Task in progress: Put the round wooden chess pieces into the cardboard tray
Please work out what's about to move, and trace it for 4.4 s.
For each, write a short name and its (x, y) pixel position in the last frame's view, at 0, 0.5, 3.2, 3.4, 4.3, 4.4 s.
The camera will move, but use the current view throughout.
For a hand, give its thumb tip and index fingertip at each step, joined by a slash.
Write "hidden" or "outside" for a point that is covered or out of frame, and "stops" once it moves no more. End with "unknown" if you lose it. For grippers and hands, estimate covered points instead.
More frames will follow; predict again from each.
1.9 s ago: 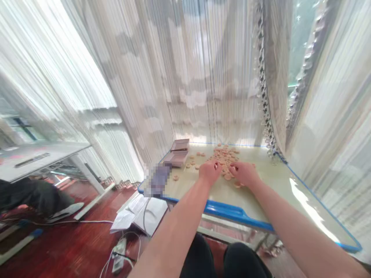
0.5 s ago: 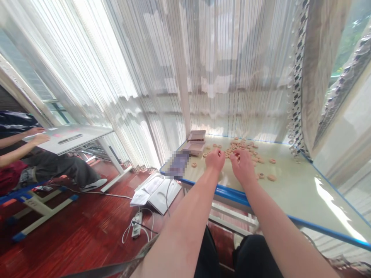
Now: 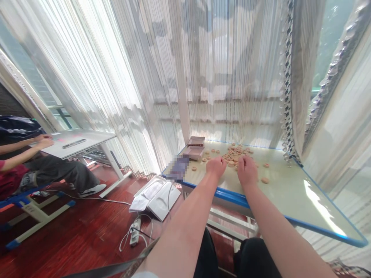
shallow cardboard tray: (194, 153) (194, 153) (201, 153) (208, 153) (230, 161) (235, 163)
left hand: (222, 161)/(223, 163) (216, 165)/(208, 154) (208, 168)/(207, 160) (206, 164)/(206, 161) (215, 167)/(215, 158) (214, 166)/(213, 157)
right hand: (241, 159)/(238, 161) (242, 160)/(248, 154) (229, 167)/(226, 165) (228, 167)/(226, 165) (236, 165)/(239, 169) (238, 166)/(240, 171)

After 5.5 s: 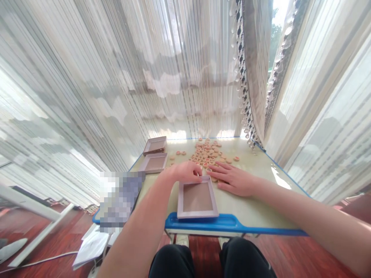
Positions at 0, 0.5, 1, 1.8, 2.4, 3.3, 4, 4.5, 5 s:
left hand: (200, 180)/(199, 181) (205, 183)/(205, 180) (199, 182)/(204, 175) (203, 168)/(205, 168) (205, 172)/(202, 174) (202, 169)/(199, 175) (198, 168)/(199, 169) (190, 166)/(192, 162) (187, 161)/(192, 158)
right hand: (217, 186)/(206, 174) (213, 181)/(206, 178) (213, 176)/(212, 176) (216, 167)/(212, 169) (211, 176)/(213, 177) (220, 178)/(219, 177) (217, 167)/(215, 169) stops

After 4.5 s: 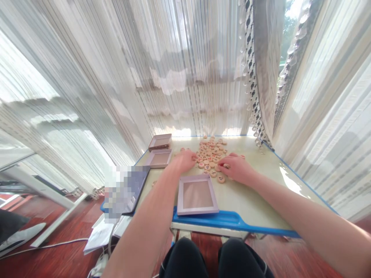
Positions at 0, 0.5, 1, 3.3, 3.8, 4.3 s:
left hand: (194, 163)/(196, 159) (191, 158)/(196, 155) (191, 157)/(195, 153) (180, 145)/(184, 147) (181, 140)/(183, 147) (191, 156)/(194, 154)

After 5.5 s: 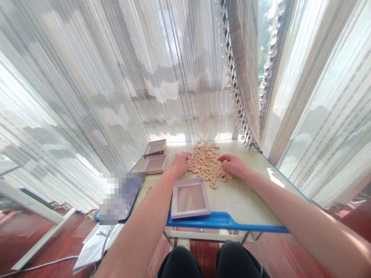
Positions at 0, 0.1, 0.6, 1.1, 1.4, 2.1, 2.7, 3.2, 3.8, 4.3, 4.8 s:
left hand: (185, 163)/(191, 155) (186, 164)/(191, 153) (186, 162)/(190, 150) (204, 168)/(205, 172) (204, 168)/(205, 170) (205, 167)/(206, 169) (199, 167)/(206, 167) (197, 167)/(205, 169) (193, 162)/(200, 163) (202, 161)/(204, 157) (200, 162)/(203, 163)
right hand: (222, 166)/(217, 162) (223, 167)/(219, 165) (223, 165)/(218, 160) (225, 170)/(223, 167) (224, 170)/(221, 166) (229, 175)/(232, 174) (232, 175)/(230, 175) (214, 165)/(210, 162) (220, 164)/(216, 161) (219, 160)/(214, 159) (221, 161)/(217, 162)

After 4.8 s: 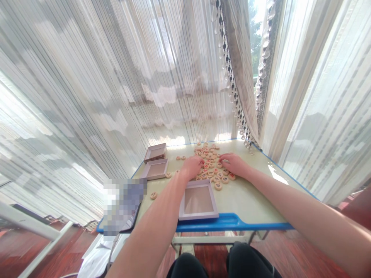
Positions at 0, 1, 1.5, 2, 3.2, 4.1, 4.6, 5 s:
left hand: (202, 163)/(205, 164) (185, 158)/(191, 154) (183, 160)/(189, 158) (181, 159)/(187, 157) (191, 157)/(195, 163) (188, 156)/(192, 163) (187, 160)/(192, 164) (184, 172)/(188, 177)
right hand: (223, 161)/(218, 162) (224, 160)/(218, 159) (225, 157)/(218, 157) (217, 159)/(214, 159) (222, 162)/(216, 163) (214, 162)/(211, 161) unknown

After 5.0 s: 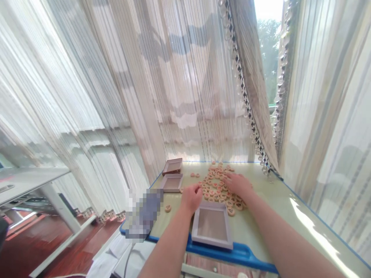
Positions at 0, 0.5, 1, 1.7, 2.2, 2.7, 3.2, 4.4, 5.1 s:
shallow cardboard tray: (212, 225) (212, 225) (214, 229) (217, 230) (218, 228) (214, 227) (212, 227) stops
round wooden chess piece: hidden (230, 175) (210, 219) (205, 215) (213, 217) (216, 213) (217, 210) stops
left hand: (199, 190)/(202, 196) (200, 193)/(204, 199) (198, 206)/(205, 204) (199, 206)/(204, 206) (197, 207)/(199, 208) (195, 208)/(204, 205) (195, 207)/(203, 205) (194, 207)/(202, 205) (195, 205)/(201, 203)
right hand: (224, 178)/(225, 175) (226, 175)/(225, 174) (210, 223)/(208, 221) (208, 217)/(206, 219) (215, 219)/(215, 217) (218, 216)/(214, 215) (220, 213)/(216, 213) (220, 210)/(218, 211) (225, 198)/(220, 198)

